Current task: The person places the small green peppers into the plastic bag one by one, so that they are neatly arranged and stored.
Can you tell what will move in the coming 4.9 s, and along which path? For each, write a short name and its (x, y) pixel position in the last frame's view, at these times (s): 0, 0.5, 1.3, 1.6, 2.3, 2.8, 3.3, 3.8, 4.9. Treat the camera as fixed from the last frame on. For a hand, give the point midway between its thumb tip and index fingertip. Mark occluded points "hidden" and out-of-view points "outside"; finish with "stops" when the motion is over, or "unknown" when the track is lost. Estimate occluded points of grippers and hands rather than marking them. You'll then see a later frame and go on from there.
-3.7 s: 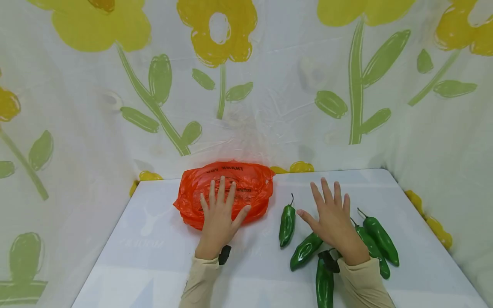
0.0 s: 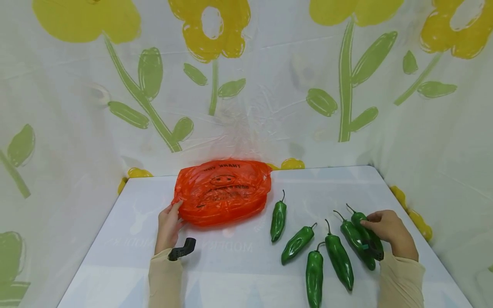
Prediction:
small green pepper: (367, 233) (366, 229) (361, 221) (357, 220) (338, 210) (319, 202) (298, 195) (277, 188) (241, 184)
left hand: (176, 201) (177, 201) (179, 201) (181, 202) (183, 202) (185, 202) stops
right hand: (366, 222) (367, 218) (363, 209) (360, 206) (341, 195) (322, 186) (300, 179) (280, 173) (243, 171)

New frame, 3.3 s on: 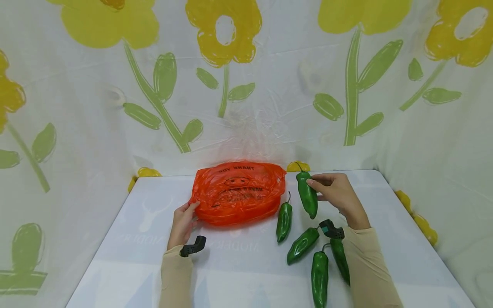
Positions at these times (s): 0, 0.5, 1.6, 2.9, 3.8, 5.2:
small green pepper: (307, 194) (288, 187) (254, 183) (231, 185) (229, 188) (218, 200)
right hand: (308, 180) (288, 174) (251, 172) (230, 175) (229, 178) (216, 192)

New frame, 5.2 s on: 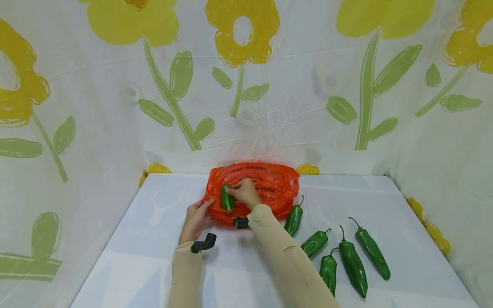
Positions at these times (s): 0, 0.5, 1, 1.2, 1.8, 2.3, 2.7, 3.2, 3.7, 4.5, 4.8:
right hand: (226, 191) (225, 193) (225, 197) (225, 197) (225, 198) (226, 196) (226, 189) (228, 180) (245, 179) (304, 183) (331, 189)

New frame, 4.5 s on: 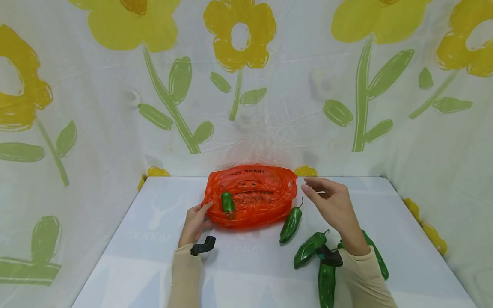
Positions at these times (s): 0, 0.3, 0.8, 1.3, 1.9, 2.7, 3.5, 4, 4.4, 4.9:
right hand: (302, 184) (329, 189) (367, 199) (390, 215) (393, 225) (386, 246) (376, 255) stops

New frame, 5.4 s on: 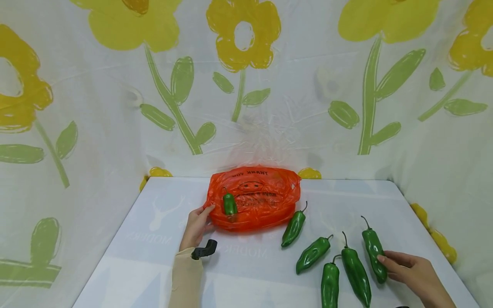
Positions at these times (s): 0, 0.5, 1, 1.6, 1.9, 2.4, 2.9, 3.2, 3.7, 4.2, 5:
slender green pepper: (374, 254) (370, 248) (363, 243) (355, 235) (349, 229) (343, 222) (333, 215) (324, 211) (314, 204) (312, 206) (294, 199)
right hand: (380, 257) (377, 250) (370, 243) (363, 234) (356, 230) (350, 223) (339, 215) (331, 210) (321, 205) (319, 206) (300, 197)

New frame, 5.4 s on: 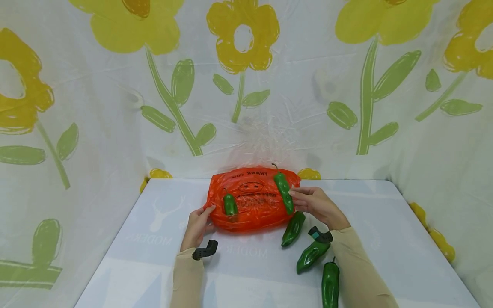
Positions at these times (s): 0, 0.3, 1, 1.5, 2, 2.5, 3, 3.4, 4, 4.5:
slender green pepper: (284, 193) (278, 189) (262, 189) (254, 195) (247, 199) (243, 202) (240, 205) stops
right hand: (290, 192) (283, 189) (265, 190) (255, 195) (247, 200) (244, 203) (241, 206) (238, 209) stops

